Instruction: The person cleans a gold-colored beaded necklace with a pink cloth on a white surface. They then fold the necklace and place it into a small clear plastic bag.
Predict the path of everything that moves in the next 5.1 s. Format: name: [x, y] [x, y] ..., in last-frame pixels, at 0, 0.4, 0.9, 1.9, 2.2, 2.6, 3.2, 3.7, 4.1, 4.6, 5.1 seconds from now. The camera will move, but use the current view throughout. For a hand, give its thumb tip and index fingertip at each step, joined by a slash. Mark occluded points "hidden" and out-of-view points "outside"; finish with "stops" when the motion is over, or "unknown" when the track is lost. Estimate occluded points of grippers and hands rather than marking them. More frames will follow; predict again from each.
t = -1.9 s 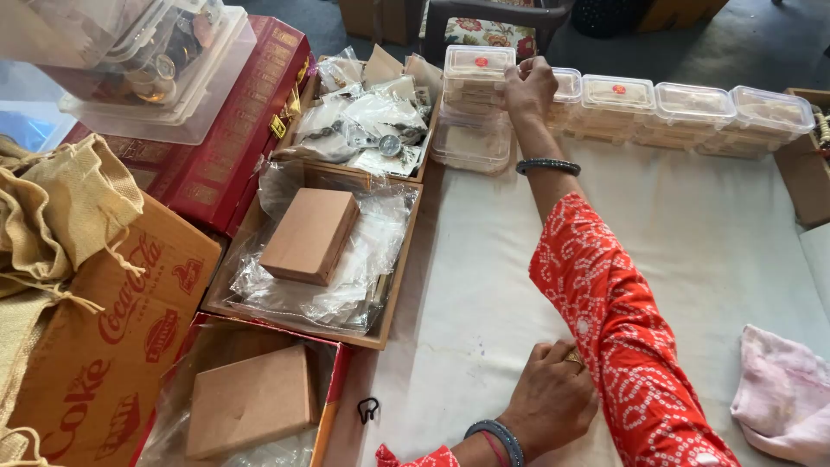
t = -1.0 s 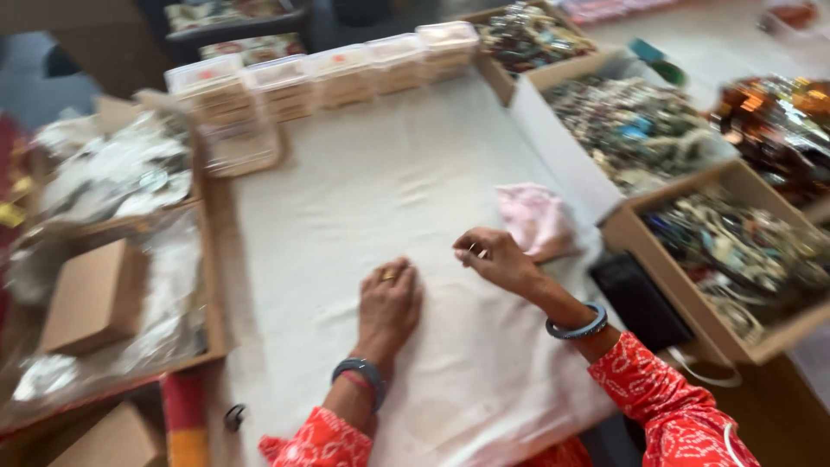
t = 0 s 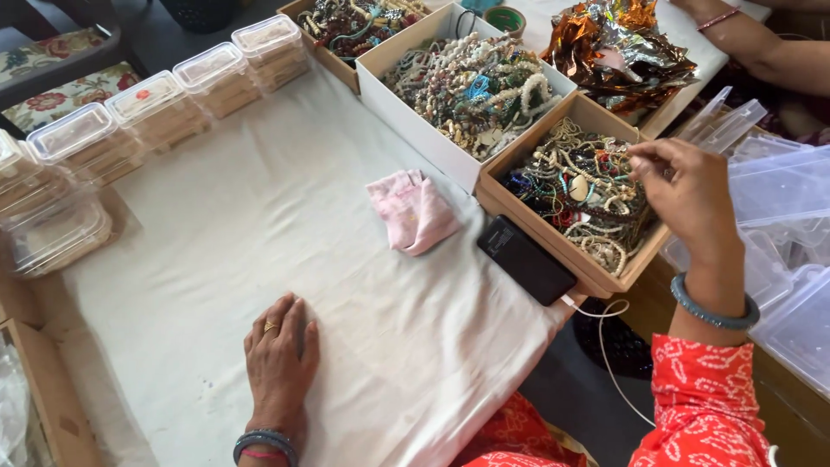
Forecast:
gold-colored beaded necklace with pendant: hidden [581, 169] [584, 126] [482, 253] [333, 321] [330, 267] [330, 267] [293, 297] [303, 362] [347, 286] [320, 286]
pink cloth: [412, 210] [412, 210] [412, 210] [412, 210] [412, 210] [385, 207] [392, 187] [383, 190] [382, 192] [379, 195] [364, 208]
left hand: [310, 325]/[299, 302] [310, 324]/[299, 301] [310, 324]/[300, 302] [307, 324]/[296, 301] [301, 321]/[289, 298] [298, 317]/[284, 290] [317, 329]/[306, 313] [269, 336]/[265, 325] [282, 321]/[290, 274] [354, 298]/[332, 281] [315, 352]/[301, 352]
right hand: [634, 162]/[631, 151] [585, 183]/[591, 166] [633, 107]/[632, 109] [504, 194]/[507, 179] [322, 286]/[311, 274] [363, 205]/[354, 185] [383, 209]/[387, 189] [377, 207]/[378, 187] [377, 207]/[376, 190] [377, 204]/[374, 191] [375, 217]/[357, 198]

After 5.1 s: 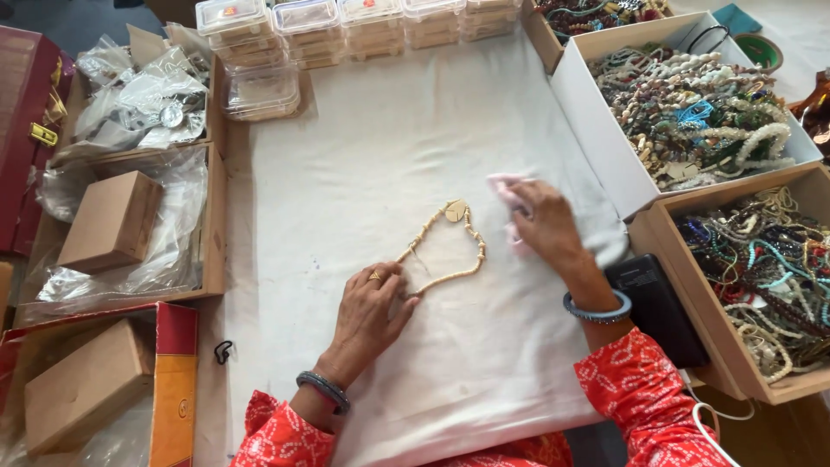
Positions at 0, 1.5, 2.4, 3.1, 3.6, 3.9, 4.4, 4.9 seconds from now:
gold-colored beaded necklace with pendant: [445, 246] [438, 253] [436, 246] [449, 242] [454, 242] [482, 223] [442, 245] [424, 255]
pink cloth: [510, 198] [533, 188] [520, 192] [499, 204] [500, 181] [411, 254] [506, 188] [465, 204]
left hand: [415, 300]/[403, 293] [410, 296]/[402, 294] [414, 298]/[401, 266] [416, 303]/[418, 263] [414, 304]/[416, 267] [415, 303]/[416, 268] [401, 289]/[393, 281] [389, 284]/[384, 281]
right hand: [517, 212]/[509, 186] [463, 242]/[474, 221] [512, 209]/[529, 170] [507, 202]/[507, 196] [499, 205]/[501, 187] [431, 267]/[408, 260] [525, 201]/[517, 186] [475, 222]/[468, 210]

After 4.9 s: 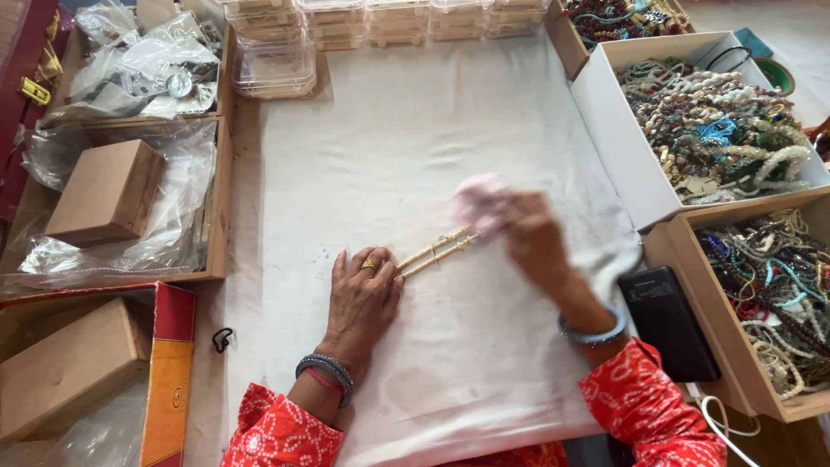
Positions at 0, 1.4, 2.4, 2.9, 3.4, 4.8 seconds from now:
gold-colored beaded necklace with pendant: [436, 252] [431, 252] [441, 246] [468, 233] [415, 263] [506, 224]
pink cloth: [481, 202] [476, 208] [497, 200] [495, 204] [556, 172] [548, 173]
left hand: [399, 279]/[394, 276] [398, 281]/[392, 276] [399, 282]/[393, 276] [469, 259]/[461, 233] [503, 220]/[495, 199] [503, 226]/[501, 217]
right hand: [489, 221]/[483, 208] [485, 220]/[477, 205] [506, 207]/[501, 195] [512, 203]/[507, 188] [563, 179]/[553, 166] [560, 179]/[551, 169]

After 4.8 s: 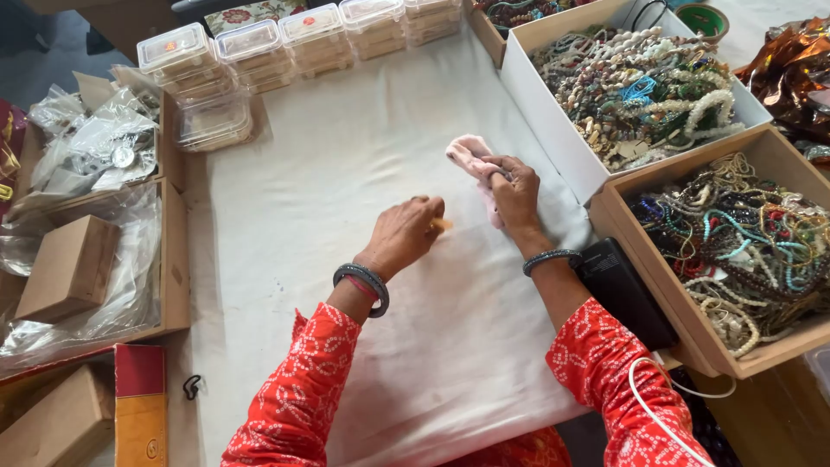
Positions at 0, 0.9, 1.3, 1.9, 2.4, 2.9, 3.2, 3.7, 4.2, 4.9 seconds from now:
gold-colored beaded necklace with pendant: [441, 224] [402, 233] [414, 209] [418, 209] [381, 260] [390, 244] [422, 204] [388, 249] [399, 235] [402, 229]
pink cloth: [477, 166] [473, 164] [352, 255] [357, 262] [386, 230] [428, 193] [383, 242] [413, 209] [446, 172] [452, 156]
left hand: [438, 227]/[435, 219] [355, 294]/[360, 285] [364, 308]/[362, 285] [361, 304]/[361, 283] stops
right hand: [491, 170]/[481, 161] [487, 172]/[479, 161] [374, 261]/[339, 262] [387, 255]/[349, 254] [412, 234]/[382, 222] [457, 203]/[435, 193] [413, 246]/[384, 238] [443, 219]/[416, 210] [451, 201]/[444, 178] [459, 171]/[453, 150]

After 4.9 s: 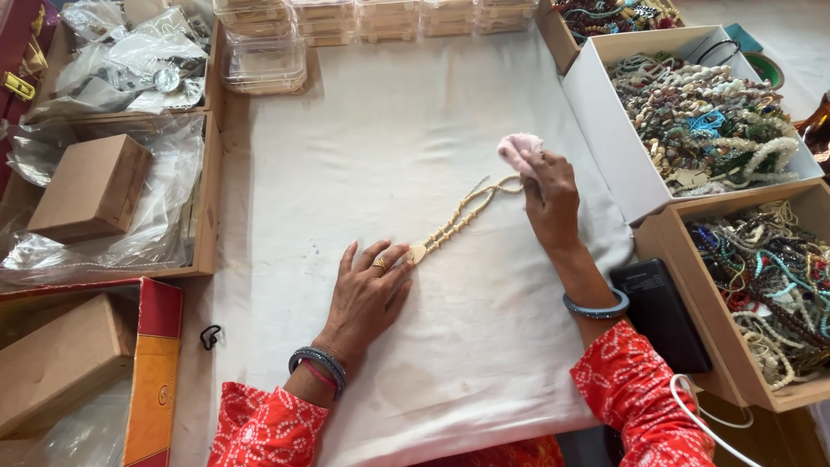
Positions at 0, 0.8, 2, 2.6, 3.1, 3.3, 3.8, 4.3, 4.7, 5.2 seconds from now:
gold-colored beaded necklace with pendant: [460, 218] [458, 224] [460, 228] [450, 220] [438, 242] [458, 225] [461, 229] [434, 251] [478, 214] [448, 240]
pink cloth: [521, 154] [518, 171] [519, 165] [522, 169] [449, 210] [513, 173] [521, 175] [460, 228] [419, 258] [482, 213]
left hand: [407, 282]/[410, 262] [412, 288]/[415, 259] [409, 285]/[412, 273] [414, 292]/[416, 265] [418, 298]/[416, 269] [420, 299]/[417, 273] [415, 295]/[417, 275] [409, 290]/[413, 276] [408, 293]/[409, 280] [407, 289]/[415, 272]
right hand: [525, 171]/[525, 149] [532, 192]/[526, 171] [519, 180]/[522, 175] [526, 195]/[526, 170] [469, 218]/[446, 205] [531, 190]/[520, 169] [535, 193]/[524, 171] [479, 237]/[463, 231] [447, 273]/[412, 262] [504, 221]/[487, 218]

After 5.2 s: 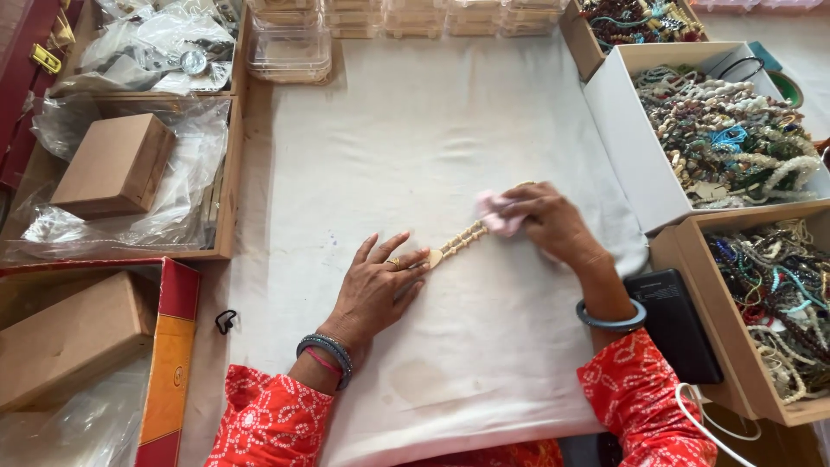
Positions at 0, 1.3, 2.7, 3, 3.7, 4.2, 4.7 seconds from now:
gold-colored beaded necklace with pendant: [464, 237] [459, 244] [469, 237] [484, 228] [463, 240] [464, 235] [461, 197]
pink cloth: [498, 213] [492, 213] [514, 201] [551, 189] [512, 196] [511, 215] [530, 202]
left hand: [420, 283]/[429, 267] [419, 278]/[425, 268] [420, 279]/[424, 270] [420, 280]/[424, 271] [417, 266]/[419, 257] [471, 180]/[477, 170] [472, 281]/[464, 237]
right hand: [520, 222]/[502, 218] [510, 215]/[489, 211] [514, 214]/[508, 184] [555, 195]/[547, 172] [516, 211]/[504, 187] [495, 211]/[493, 204] [521, 185]/[521, 181]

